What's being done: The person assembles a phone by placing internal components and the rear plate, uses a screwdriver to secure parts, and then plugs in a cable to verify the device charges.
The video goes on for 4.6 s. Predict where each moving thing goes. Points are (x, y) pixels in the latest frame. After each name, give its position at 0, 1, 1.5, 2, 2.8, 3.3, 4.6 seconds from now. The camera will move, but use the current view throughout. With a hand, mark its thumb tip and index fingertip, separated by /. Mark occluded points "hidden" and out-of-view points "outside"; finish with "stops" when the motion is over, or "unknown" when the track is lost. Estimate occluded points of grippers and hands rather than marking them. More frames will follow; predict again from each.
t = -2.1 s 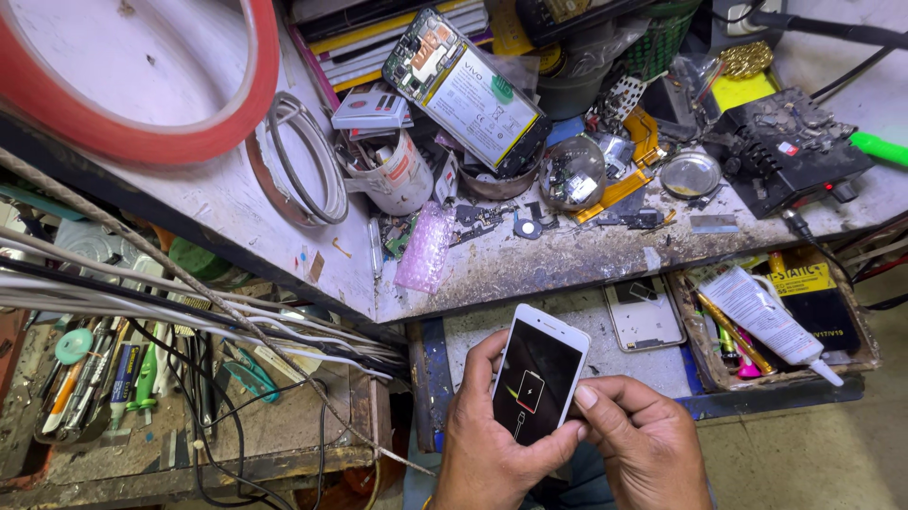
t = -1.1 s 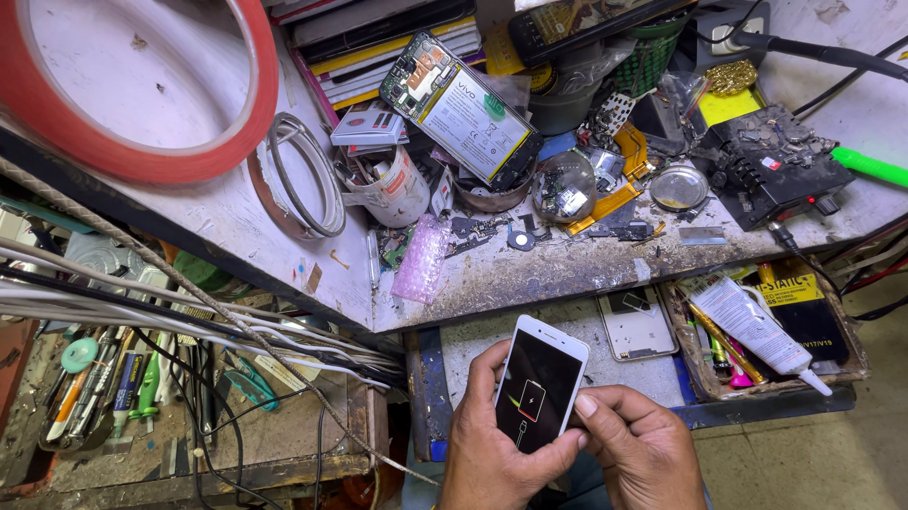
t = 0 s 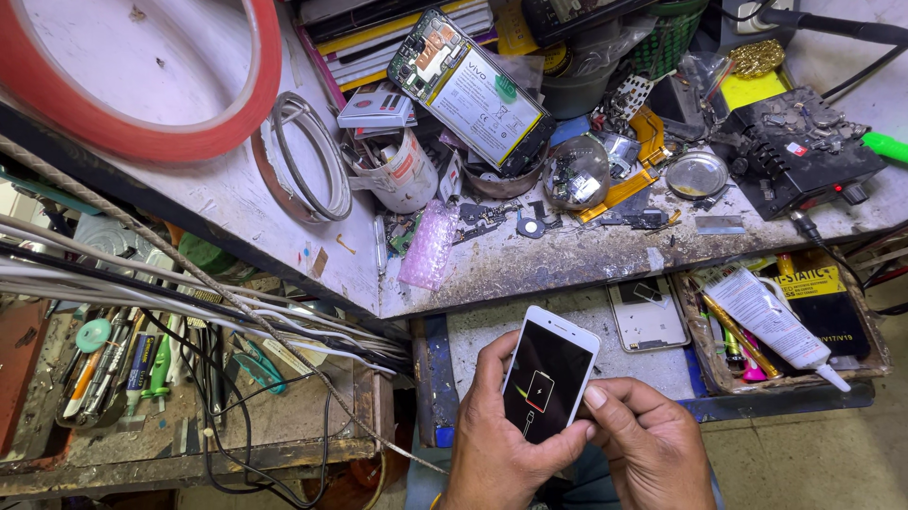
white smartphone with open back: (548, 375) (549, 376) (550, 377) (551, 377) (551, 381) (544, 350) (537, 319)
black probe leads: (238, 404) (238, 404) (238, 404) (238, 404) (238, 404) (238, 404) (123, 483)
left hand: (587, 426)/(522, 333) (587, 429)/(521, 336) (589, 429)/(523, 336) (592, 429)/(526, 336) (588, 431)/(525, 341) (553, 394)/(513, 316) (209, 452)/(186, 450)
right hand: (600, 396)/(582, 393) (601, 395)/(583, 395) (602, 395)/(584, 395) (603, 396)/(585, 396) (600, 399)/(583, 398) (599, 417)/(596, 389) (621, 355)/(615, 344)

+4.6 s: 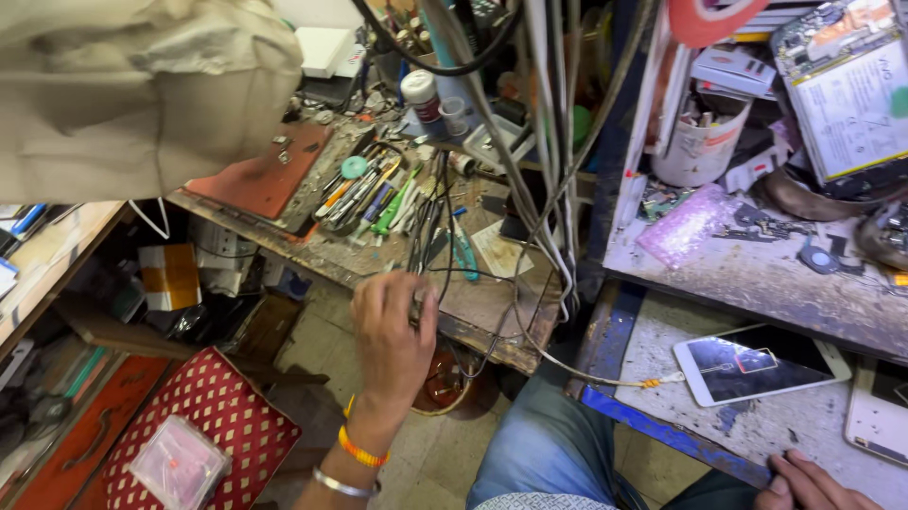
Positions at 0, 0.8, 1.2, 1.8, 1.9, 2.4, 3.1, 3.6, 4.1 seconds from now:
teal-handled cutters: (464, 252) (470, 244) (464, 221) (339, 155) (350, 163) (370, 193) stops
black probe leads: (430, 269) (431, 295) (431, 295) (431, 295) (431, 295) (485, 256) (482, 268) (482, 268) (447, 305)
left hand: (431, 291)/(421, 279) (451, 264)/(457, 244) (448, 262)/(453, 215) (345, 161)/(340, 149) (355, 173)/(343, 153) (442, 255)/(444, 208) (469, 342)/(428, 289) (529, 390)/(504, 327) (454, 347)/(452, 334)
right hand: (785, 468)/(783, 453) (784, 451)/(781, 449) (797, 453)/(791, 439) (779, 453)/(777, 436) (781, 458)/(779, 439) (805, 500)/(805, 480) (796, 498)/(797, 484) (776, 490)/(777, 473) (779, 488)/(786, 471)

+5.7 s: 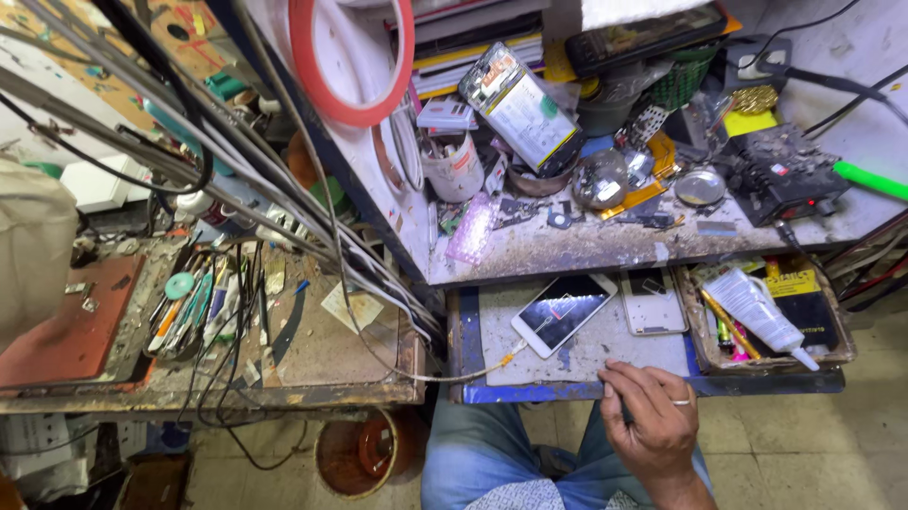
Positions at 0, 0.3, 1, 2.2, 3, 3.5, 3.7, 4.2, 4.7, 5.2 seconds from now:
white smartphone with open back: (563, 309) (563, 309) (563, 309) (563, 309) (563, 309) (576, 305) (568, 310) (568, 334) (581, 293) (574, 289)
braided charging cable with orange wrap: (380, 361) (380, 361) (380, 361) (380, 361) (380, 361) (380, 361) (380, 361) (345, 305) (349, 290) (356, 279)
right hand: (609, 384)/(605, 370) (612, 383)/(609, 368) (609, 379)/(604, 366) (619, 411)/(608, 396) (608, 388)/(601, 381) stops

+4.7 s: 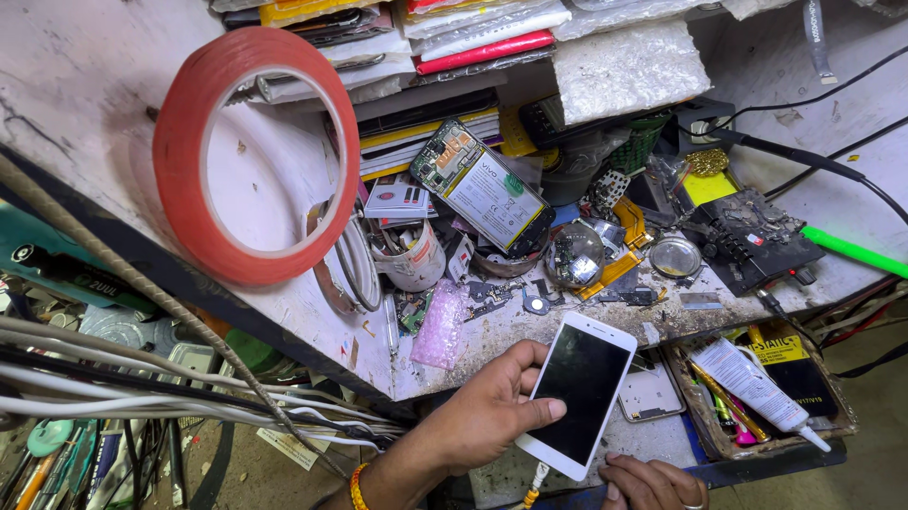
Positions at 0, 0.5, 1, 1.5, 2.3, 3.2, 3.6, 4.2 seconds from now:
braided charging cable with orange wrap: (306, 442) (311, 437) (308, 465) (315, 468) (371, 449) (375, 441) (370, 442) (355, 442)
left hand: (560, 408)/(567, 371) (582, 426)/(578, 377) (603, 481)/(586, 383) (606, 467)/(577, 370) (601, 456)/(582, 365) (601, 454)/(577, 352) (598, 452)/(571, 351) (599, 452)/(569, 350)
right hand: (614, 477)/(605, 471) (614, 479)/(604, 472) (616, 483)/(612, 470) (632, 440)/(623, 418) (621, 399)/(608, 388) stops

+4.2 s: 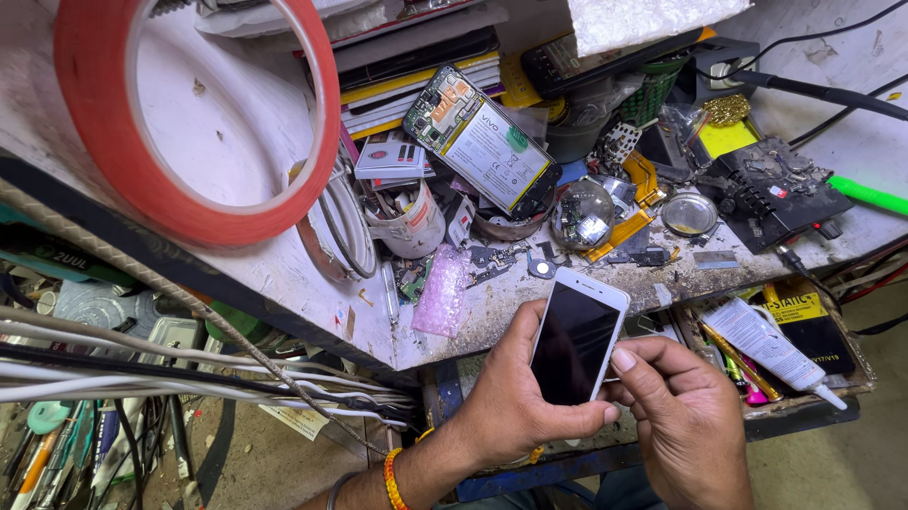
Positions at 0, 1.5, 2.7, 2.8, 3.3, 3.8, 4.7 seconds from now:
braided charging cable with orange wrap: (333, 418) (335, 419) (335, 424) (335, 424) (333, 424) (336, 423) (353, 423)
left hand: (611, 415)/(578, 310) (613, 419)/(579, 314) (611, 416)/(575, 311) (612, 418)/(575, 312) (611, 419)/(576, 316) (614, 421)/(576, 317) (604, 410)/(599, 324)
right hand: (626, 358)/(612, 353) (629, 362)/(613, 357) (632, 362)/(613, 358) (631, 362)/(612, 357) (633, 363)/(612, 358) (634, 366)/(615, 360) (777, 369)/(808, 346)

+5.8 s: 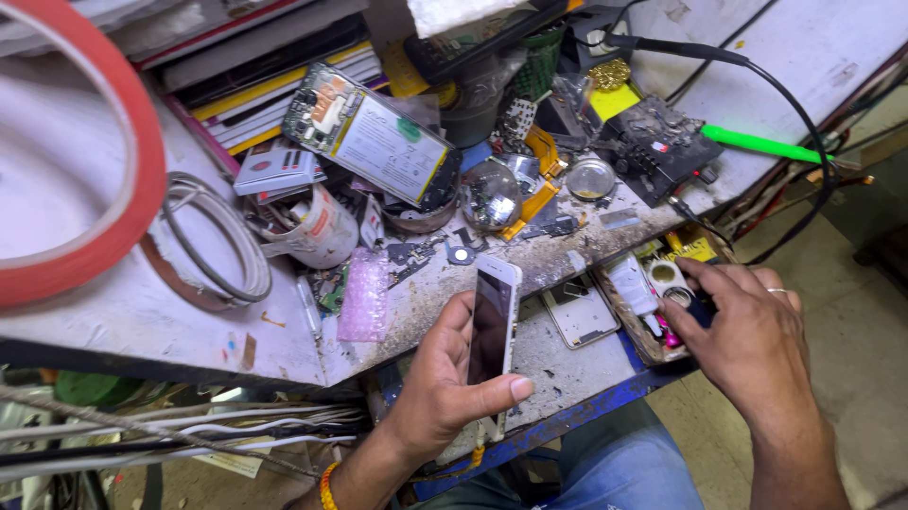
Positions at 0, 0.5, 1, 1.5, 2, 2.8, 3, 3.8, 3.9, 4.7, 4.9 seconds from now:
white smartphone with open back: (494, 340) (476, 339) (469, 347) (477, 346) (478, 330) (480, 358) (484, 365) (500, 366) (499, 366) (497, 368) (494, 374)
braided charging cable with orange wrap: (270, 458) (257, 456) (267, 428) (287, 425) (299, 420) (293, 417) (304, 402) stops
white and black folding magnifier: (670, 285) (793, 285) (755, 302) (560, 386) (527, 374) (667, 321) (664, 283) (655, 288) stops
left hand: (527, 386)/(514, 298) (478, 362)/(517, 299) (439, 341)/(524, 298) (486, 344)/(516, 321) (494, 346)/(510, 333) (488, 336)/(508, 327) (494, 342)/(516, 331) (497, 344)/(518, 335) (496, 342)/(517, 334) (499, 349)/(515, 338) (501, 352)/(513, 342)
right hand: (668, 302)/(686, 267) (797, 296)/(792, 290) (731, 334)/(731, 320) (539, 370)/(544, 347) (505, 339)/(511, 318) (630, 307)/(661, 281) (667, 300)/(695, 269) (525, 414)/(504, 402) (516, 421)/(497, 411) (514, 426)/(495, 414) (512, 429)/(494, 414)

